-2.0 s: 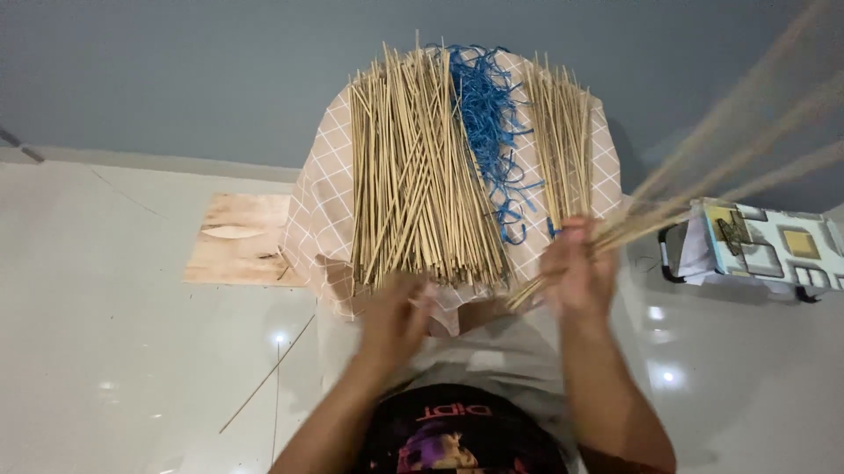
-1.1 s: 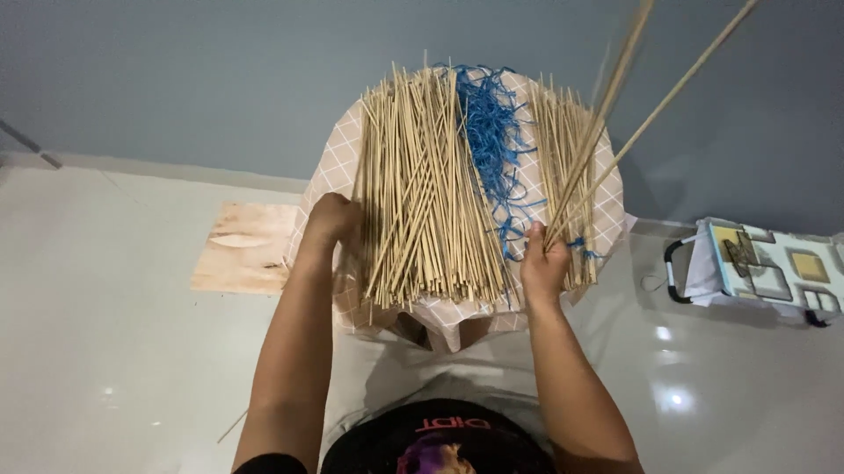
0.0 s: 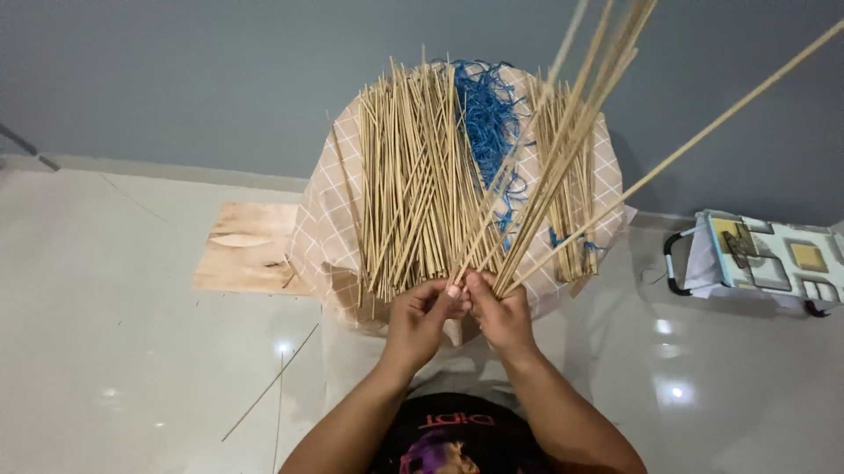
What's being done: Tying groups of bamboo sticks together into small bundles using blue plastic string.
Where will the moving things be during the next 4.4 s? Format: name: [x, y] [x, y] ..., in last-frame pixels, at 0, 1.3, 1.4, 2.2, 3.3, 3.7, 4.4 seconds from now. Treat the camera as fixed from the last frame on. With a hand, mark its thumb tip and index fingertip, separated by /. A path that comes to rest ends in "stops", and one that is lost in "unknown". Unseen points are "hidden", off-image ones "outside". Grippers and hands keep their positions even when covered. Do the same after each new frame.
bundle of bamboo sticks: [570, 145] [685, 193] [699, 180] [605, 138] [650, 185] [691, 145] [265, 233]
left hand: [456, 290]/[460, 285] [367, 253]/[364, 249] [349, 247]/[344, 262] [354, 274]/[361, 283] [480, 317]/[484, 306] [460, 314]/[462, 313] [368, 253]/[381, 292]
right hand: [474, 276]/[465, 289] [625, 203]/[600, 206] [656, 177]/[619, 190] [537, 224]/[522, 238] [512, 261]/[496, 287] [564, 208]/[554, 220] [434, 342]/[437, 311]

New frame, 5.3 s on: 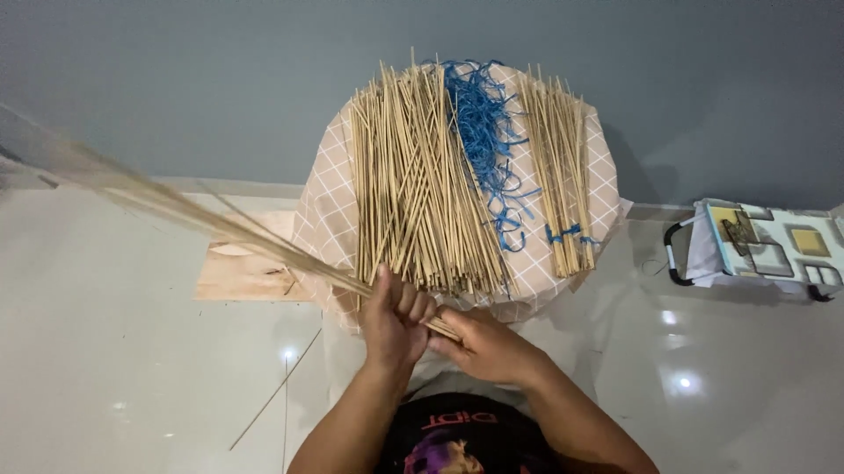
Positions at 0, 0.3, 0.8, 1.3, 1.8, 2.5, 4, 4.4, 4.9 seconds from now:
bundle of bamboo sticks: [251, 237] [273, 246] [243, 293] [246, 225] [327, 170] [333, 385] [372, 312] [405, 298] [413, 313]
piece of blue plastic string: hidden hidden hidden hidden hidden hidden hidden [476, 253] [491, 282]
left hand: [373, 268]/[385, 312] [393, 270]/[395, 308] [377, 287]/[385, 324] [373, 294]/[387, 336] [400, 305]/[388, 272] [433, 342]/[421, 347] [426, 284]/[427, 306] [465, 280]/[465, 221] [485, 287]/[487, 233]
right hand: [434, 341]/[437, 338] [441, 331]/[447, 333] [440, 326]/[432, 321] [423, 359]/[419, 373] [457, 327]/[454, 352] [455, 335]/[468, 319] [513, 144]/[499, 121] [505, 255]/[518, 201] [509, 270]/[496, 278]

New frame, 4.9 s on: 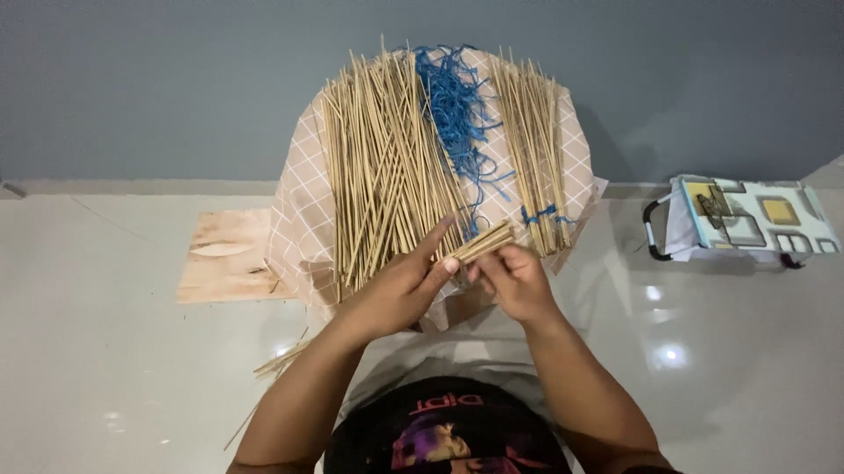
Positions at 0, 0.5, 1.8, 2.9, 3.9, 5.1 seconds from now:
bundle of bamboo sticks: [389, 298] [394, 303] [375, 330] [360, 194] [415, 212] [404, 212]
piece of blue plastic string: [464, 263] [461, 277] [496, 327] [481, 327] [467, 274] [458, 283]
left hand: [454, 265]/[457, 214] [450, 277]/[477, 242] [474, 328]/[481, 315] [478, 304]/[486, 307] [453, 278]/[460, 265] [457, 285]/[451, 276]
right hand: [484, 252]/[472, 261] [474, 271]/[463, 281] [513, 286]/[487, 289] [483, 321]/[480, 326] [475, 285]/[465, 274] [467, 281]/[467, 277]

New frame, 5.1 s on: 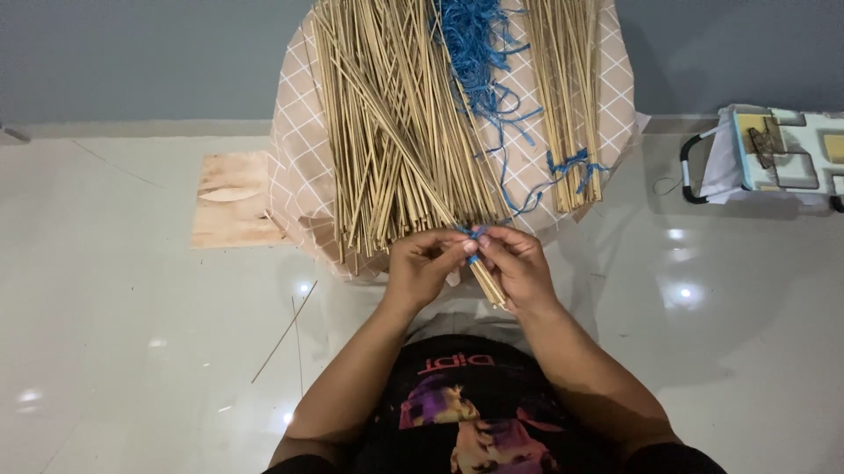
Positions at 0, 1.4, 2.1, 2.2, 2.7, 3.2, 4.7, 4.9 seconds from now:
bundle of bamboo sticks: [411, 165] [414, 167] [417, 169] [415, 173] [440, 169] [436, 178] [573, 94] [566, 99]
piece of blue plastic string: [472, 245] [473, 258] [468, 245] [472, 246] [484, 244] [487, 255] [587, 165] [567, 171]
left hand: [471, 247]/[465, 237] [468, 264]/[471, 248] [428, 233]/[434, 230] [427, 233]/[432, 233] [438, 230]/[441, 232] [482, 236]/[476, 237] [327, 159]/[318, 157] [341, 151]/[330, 158]
right hand: [482, 242]/[482, 237] [483, 251]/[475, 249] [493, 251]/[494, 249] [503, 253]/[505, 256] [523, 250]/[521, 251] [509, 271]/[508, 250] [597, 173]/[601, 164] [586, 161]/[591, 161]

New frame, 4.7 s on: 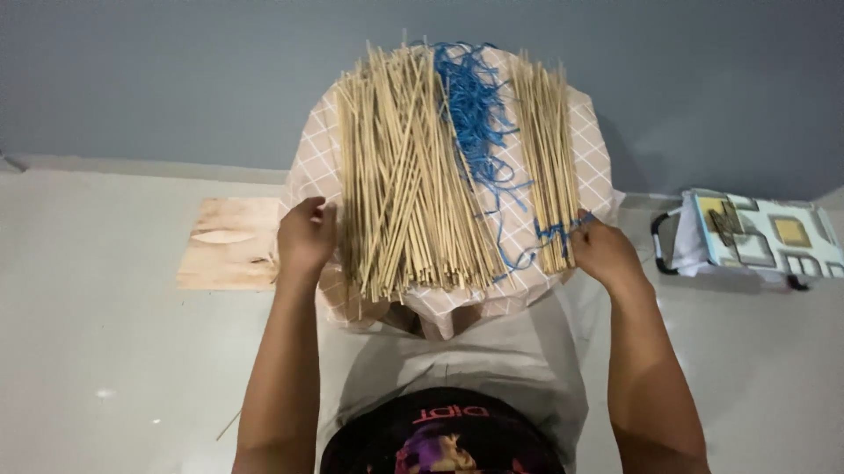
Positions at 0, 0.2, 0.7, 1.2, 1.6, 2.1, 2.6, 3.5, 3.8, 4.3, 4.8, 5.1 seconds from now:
bundle of bamboo sticks: hidden hidden hidden hidden [334, 189] [315, 177] [283, 155] [467, 213] [471, 216] [514, 237] [510, 218] [533, 213]
left hand: [334, 208]/[324, 205] [346, 201]/[334, 207] [348, 202]/[338, 198] [346, 194]/[336, 204] [346, 203]/[344, 217] [328, 193]/[324, 203] [299, 178]/[307, 183] [444, 303]/[458, 314] [448, 307]/[460, 318] [425, 291]/[440, 293] [444, 299]/[462, 315] [443, 299]/[456, 318]
right hand: [579, 234]/[581, 226] [570, 223]/[573, 223] [608, 269]/[594, 263] [607, 275]/[593, 268] [603, 278]/[591, 270] [602, 283]/[590, 273] [583, 312]/[573, 339] [469, 279]/[454, 264] [455, 285]/[450, 284] [503, 263]/[495, 261] [477, 273]/[467, 278] [475, 276]/[469, 261]

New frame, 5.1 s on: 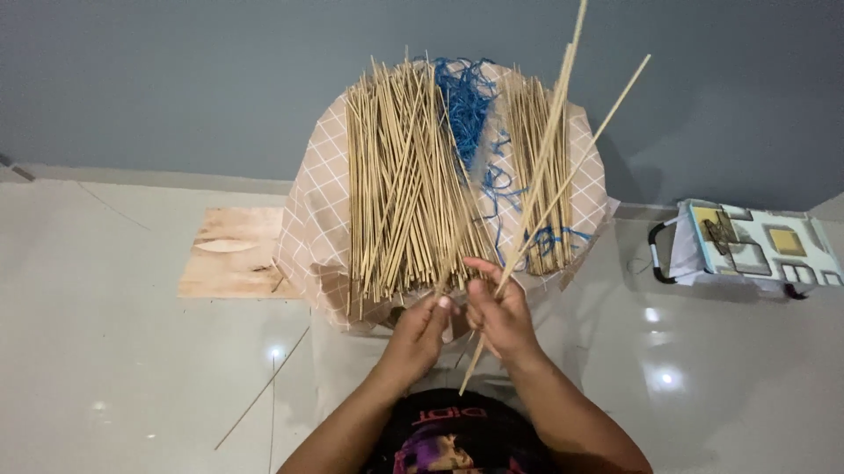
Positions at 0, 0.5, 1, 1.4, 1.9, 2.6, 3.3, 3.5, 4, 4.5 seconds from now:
bundle of bamboo sticks: [531, 217] [572, 215] [522, 216] [525, 211] [684, 203] [632, 128] [664, 157] [675, 157] [623, 167] [623, 178]
left hand: [444, 300]/[457, 319] [437, 295]/[457, 305] [452, 306]/[470, 330] [467, 315]/[467, 331] [443, 316]/[453, 290] [402, 228]/[381, 223] [359, 225]/[355, 224] [333, 245]/[332, 244] [447, 287]/[460, 277] [470, 296]/[473, 281]
right hand: [475, 278]/[469, 264] [513, 268]/[500, 270] [467, 278]/[467, 282] [472, 277]/[469, 285] [679, 189]/[651, 203] [541, 190]/[531, 214] [566, 194]/[550, 221] [582, 191]/[563, 215] [490, 245]/[470, 250] [510, 237]/[491, 254]

